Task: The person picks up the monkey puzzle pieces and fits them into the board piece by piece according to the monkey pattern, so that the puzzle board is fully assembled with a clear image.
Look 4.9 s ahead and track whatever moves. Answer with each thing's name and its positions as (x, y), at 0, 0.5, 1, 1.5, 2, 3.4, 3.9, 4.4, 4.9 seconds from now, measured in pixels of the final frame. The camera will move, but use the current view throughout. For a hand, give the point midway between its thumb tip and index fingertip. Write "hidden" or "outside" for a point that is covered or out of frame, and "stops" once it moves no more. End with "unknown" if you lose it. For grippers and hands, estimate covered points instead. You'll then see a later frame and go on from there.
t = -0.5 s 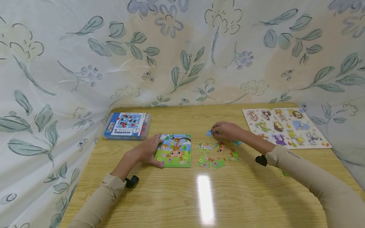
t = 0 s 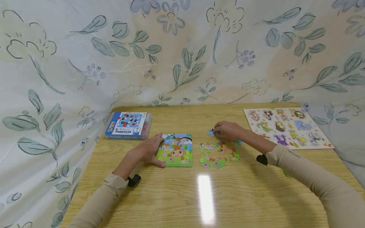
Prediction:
branch and monkey tail puzzle piece: (213, 132) (213, 132) (212, 132) (211, 133) (210, 132) (208, 131) (194, 137) (177, 139) (176, 139)
right hand: (217, 136) (218, 135) (216, 135) (215, 132) (216, 132) (213, 132) (198, 139) (178, 141) (177, 141)

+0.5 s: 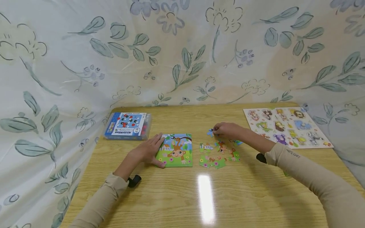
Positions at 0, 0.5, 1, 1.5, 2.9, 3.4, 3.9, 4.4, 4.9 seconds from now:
branch and monkey tail puzzle piece: (212, 132) (212, 132) (211, 133) (210, 132) (208, 131) (193, 138) (176, 139) stops
right hand: (217, 135) (216, 135) (214, 132) (215, 132) (213, 132) (198, 139) (178, 141) stops

